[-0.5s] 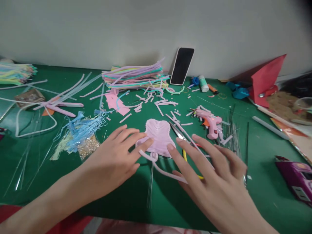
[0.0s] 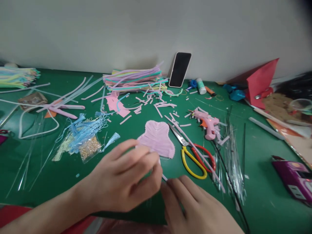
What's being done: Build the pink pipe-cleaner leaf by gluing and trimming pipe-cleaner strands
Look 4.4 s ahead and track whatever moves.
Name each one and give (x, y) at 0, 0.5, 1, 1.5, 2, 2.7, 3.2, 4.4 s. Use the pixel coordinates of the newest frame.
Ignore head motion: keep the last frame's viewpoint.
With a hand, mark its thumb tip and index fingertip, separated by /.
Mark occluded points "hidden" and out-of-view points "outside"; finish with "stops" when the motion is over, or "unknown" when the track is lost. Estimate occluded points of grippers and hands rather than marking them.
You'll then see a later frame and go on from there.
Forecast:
pink pipe-cleaner leaf on wire stem: (156, 139) (155, 137) (155, 134) (153, 135) stops
left hand: (148, 174)/(159, 173) (170, 178)/(183, 168) (150, 152)/(152, 150) (148, 146)/(147, 150) (145, 149)/(143, 153) (144, 161)/(146, 144) (142, 163)/(145, 143) (140, 154)/(145, 150)

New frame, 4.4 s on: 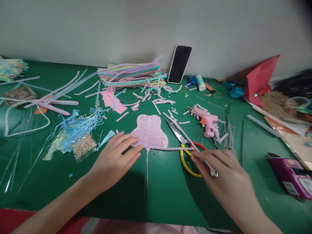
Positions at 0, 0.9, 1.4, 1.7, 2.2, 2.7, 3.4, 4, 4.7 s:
long pink pipe cleaner: (192, 144) (192, 144) (190, 141) (201, 118) (207, 160) (186, 176) (179, 175) (160, 151) (151, 145)
left hand: (137, 153)/(142, 148) (152, 153)/(156, 149) (137, 133)/(141, 132) (135, 131)/(139, 128) (145, 151)/(144, 153) (149, 150)/(147, 147) (148, 150)/(147, 148) (148, 149)/(150, 145) (143, 144)/(146, 143)
right hand: (194, 159)/(192, 155) (172, 149)/(170, 152) (188, 138)/(189, 140) (208, 127)/(207, 126) (209, 166)/(209, 164) (173, 150)/(170, 153) (154, 142)/(151, 143) (168, 156)/(166, 159) (161, 147)/(156, 150)

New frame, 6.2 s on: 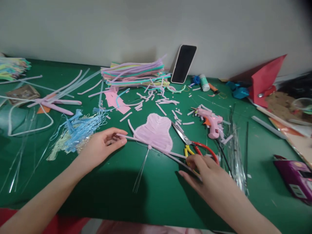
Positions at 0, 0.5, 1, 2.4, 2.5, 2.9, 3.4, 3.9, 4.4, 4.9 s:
long pink pipe cleaner: (151, 148) (151, 147) (149, 146) (152, 146) (154, 147) (155, 145) (152, 145) (152, 144) (153, 149) (157, 151)
left hand: (129, 141)/(128, 136) (142, 150)/(147, 145) (131, 142)/(132, 128) (148, 146)/(153, 139) (156, 145)/(159, 134) (155, 138)/(156, 139) (143, 135)/(144, 136) (119, 139)/(119, 141) (117, 142)/(116, 143) (157, 182)/(160, 147)
right hand: (184, 168)/(189, 165) (187, 165)/(178, 164) (188, 164)/(176, 162) (171, 146)/(169, 145) (166, 145)/(166, 144) (160, 142)/(157, 142) (167, 135)/(166, 137) (188, 144)/(187, 148) (191, 152)/(192, 156) (168, 153)/(170, 156)

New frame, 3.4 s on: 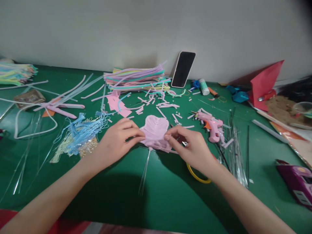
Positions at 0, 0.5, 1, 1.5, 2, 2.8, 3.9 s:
long pink pipe cleaner: (152, 148) (152, 147) (154, 152) (158, 154) (158, 155) (159, 155) (153, 153)
left hand: (144, 138)/(144, 139) (120, 141)/(120, 144) (118, 145)/(117, 146) (158, 185)/(160, 150) (155, 188)/(160, 150) (157, 188)/(161, 152) (145, 145)/(139, 126)
right hand: (167, 138)/(166, 140) (188, 147)/(187, 151) (191, 155)/(192, 160) (168, 155)/(170, 159) (170, 154)/(171, 156) (180, 167)/(176, 167) (171, 149)/(174, 142)

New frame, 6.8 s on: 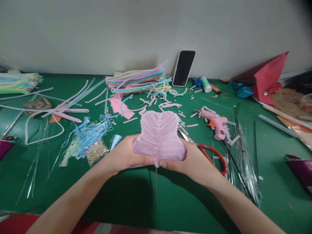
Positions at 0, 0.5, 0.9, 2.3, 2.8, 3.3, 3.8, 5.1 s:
pink pipe-cleaner leaf on wire stem: (159, 137) (153, 133) (154, 139) (151, 133) (151, 131) (149, 129) (149, 123) (159, 134)
long pink pipe cleaner: (157, 164) (154, 155) (151, 158) (150, 151) (151, 149) (149, 147) (147, 139) (157, 159)
left hand: (159, 160)/(157, 141) (153, 151)/(151, 137) (152, 155)/(151, 138) (150, 147)/(149, 132) (150, 144)/(147, 130) (149, 141)/(146, 128) (145, 137)/(144, 126) (155, 156)/(154, 140)
right hand: (162, 164)/(162, 146) (189, 170)/(187, 178) (173, 171)/(176, 174) (173, 152)/(171, 140) (178, 148)/(167, 150) (178, 143)/(172, 141) (176, 145)/(176, 125) (163, 159)/(166, 163)

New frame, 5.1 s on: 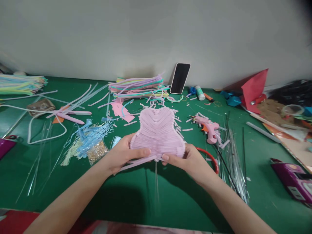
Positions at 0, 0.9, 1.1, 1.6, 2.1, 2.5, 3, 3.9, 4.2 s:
pink pipe-cleaner leaf on wire stem: (157, 135) (155, 135) (156, 135) (157, 135) (167, 137) (164, 132) (149, 149) (154, 153) (156, 154)
long pink pipe cleaner: (155, 157) hidden hidden hidden (163, 148) hidden hidden hidden hidden
left hand: (153, 154)/(153, 140) (157, 159)/(158, 149) (156, 160)/(158, 151) (155, 158)/(154, 152) (145, 149)/(137, 161) (140, 146)/(131, 157) (139, 135)/(140, 139) (147, 137)/(150, 143) (146, 140)/(151, 144)
right hand: (161, 158)/(163, 161) (159, 159)/(160, 157) (158, 160)/(160, 159) (157, 160)/(157, 148) (179, 142)/(187, 129) (139, 145)/(141, 152) (136, 135)/(140, 138) (146, 126)/(143, 133) (152, 135)/(153, 143)

